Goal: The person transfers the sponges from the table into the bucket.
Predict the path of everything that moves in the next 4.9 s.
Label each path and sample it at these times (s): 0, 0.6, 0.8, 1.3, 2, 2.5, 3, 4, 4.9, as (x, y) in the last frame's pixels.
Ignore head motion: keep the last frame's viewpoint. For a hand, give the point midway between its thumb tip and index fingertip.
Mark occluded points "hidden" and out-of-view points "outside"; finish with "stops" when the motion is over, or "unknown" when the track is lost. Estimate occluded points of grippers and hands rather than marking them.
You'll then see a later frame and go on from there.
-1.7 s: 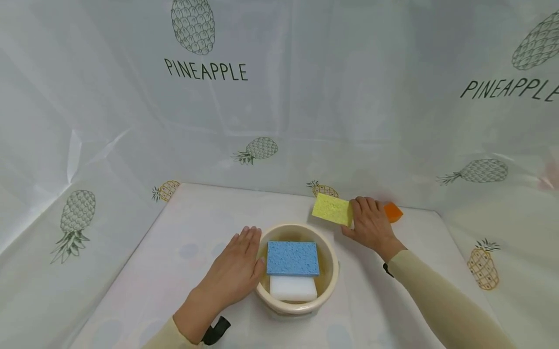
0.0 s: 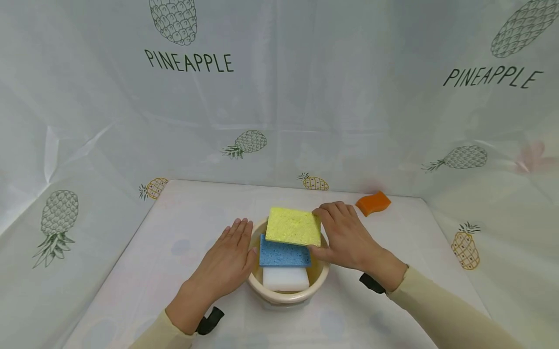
yellow sponge: (293, 227) (288, 239) (287, 241) (285, 246) stops
right hand: (314, 233) (306, 243) (304, 246) (303, 249) (301, 251) (301, 251) (302, 250) (349, 208) (363, 213)

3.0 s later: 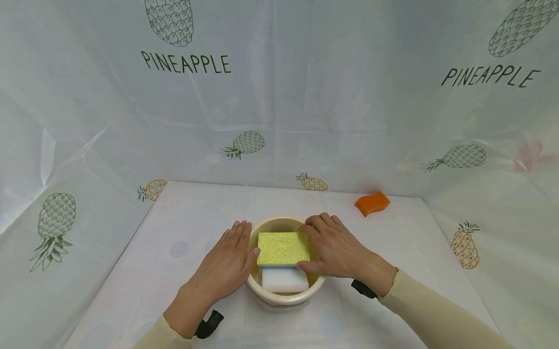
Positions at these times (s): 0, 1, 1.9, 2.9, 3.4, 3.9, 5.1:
orange sponge: (372, 204) (372, 204) (377, 200) (385, 201) (391, 206) stops
right hand: (301, 251) (348, 208) (362, 213) (382, 223) (407, 222) stops

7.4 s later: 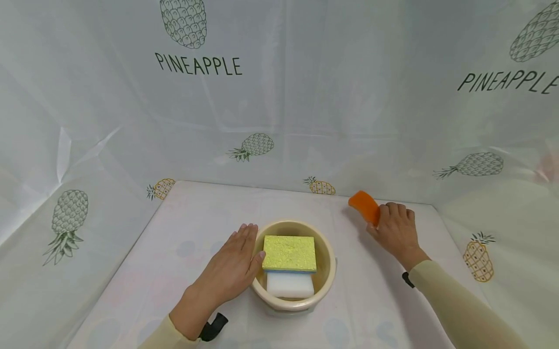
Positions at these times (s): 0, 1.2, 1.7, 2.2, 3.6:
orange sponge: (365, 207) (321, 227) (297, 272) (292, 277) (292, 278)
right hand: (383, 221) (340, 238) (314, 279) (308, 281) (304, 280)

